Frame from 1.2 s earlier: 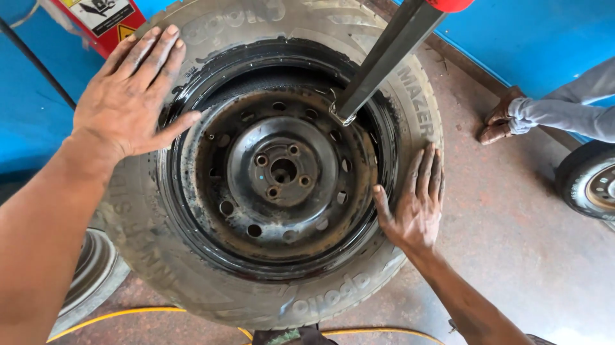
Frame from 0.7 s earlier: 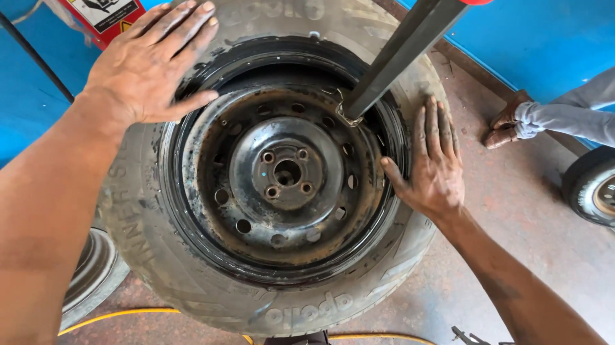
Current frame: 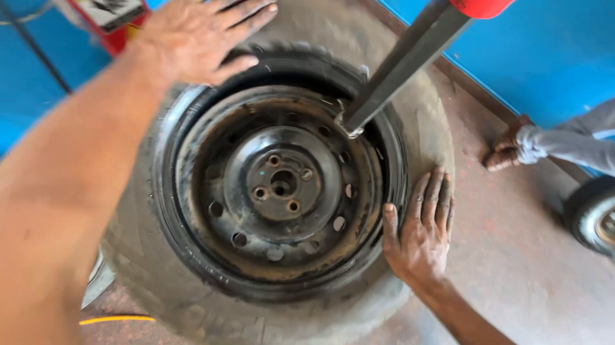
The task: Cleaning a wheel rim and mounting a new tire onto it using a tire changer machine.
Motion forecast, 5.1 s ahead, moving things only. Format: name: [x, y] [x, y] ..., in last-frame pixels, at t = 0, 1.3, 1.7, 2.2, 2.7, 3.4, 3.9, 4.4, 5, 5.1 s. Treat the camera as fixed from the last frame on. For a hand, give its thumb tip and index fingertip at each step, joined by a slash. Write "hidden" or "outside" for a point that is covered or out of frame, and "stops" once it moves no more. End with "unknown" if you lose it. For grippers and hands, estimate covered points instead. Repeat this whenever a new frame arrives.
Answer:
black Apollo tire: [274, 172] [268, 188] [268, 194] [267, 200] [267, 194] [266, 200] [267, 187] [261, 181] stops
left hand: [249, 67]/[271, 13] [121, 279]/[155, 255] [226, 168]/[204, 165] [204, 97]/[225, 96] [306, 133]/[271, 146] [376, 251]/[336, 229] [347, 272]/[317, 240] [325, 285]/[305, 249] [304, 289]/[292, 251] [295, 291]/[283, 249]
right hand: [389, 205]/[430, 173] [392, 112]/[390, 97] [399, 128]/[399, 104] [413, 168]/[419, 146] [400, 208]/[423, 188] [379, 173]/[384, 116] [378, 192]/[392, 144] [394, 151]/[403, 118] [387, 169]/[402, 137] [389, 171]/[402, 140]

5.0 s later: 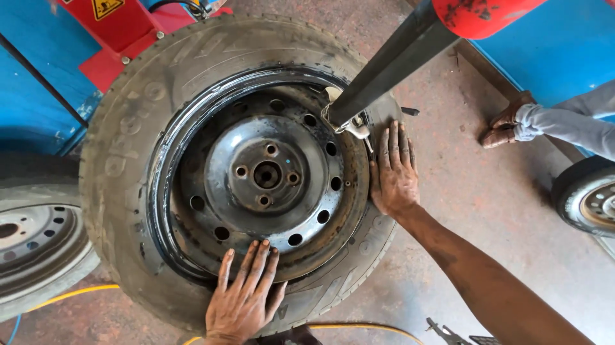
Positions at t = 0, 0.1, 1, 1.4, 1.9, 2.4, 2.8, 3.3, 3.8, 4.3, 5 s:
black Apollo tire: [244, 177] [243, 178] [251, 176] [248, 172] [250, 172] [251, 171] [252, 173] [253, 171] [255, 172] [262, 174] [263, 182]
left hand: [284, 286]/[272, 249] [276, 288]/[264, 247] [233, 287]/[240, 238] [209, 268]/[219, 221] [161, 184]/[133, 140] [156, 158]/[134, 110] [157, 127]/[149, 77] [173, 103]/[173, 57] [187, 85]/[193, 38] [207, 63]/[216, 20] [207, 32]/[186, 13]
right hand: [372, 162]/[388, 130] [374, 165]/[389, 133] [372, 183]/[388, 149] [374, 160]/[388, 126] [390, 175]/[391, 144] [373, 160]/[390, 126] [381, 154]/[396, 123] [375, 164]/[390, 132] [375, 158]/[385, 125] [375, 182]/[386, 152] [355, 245]/[387, 214]

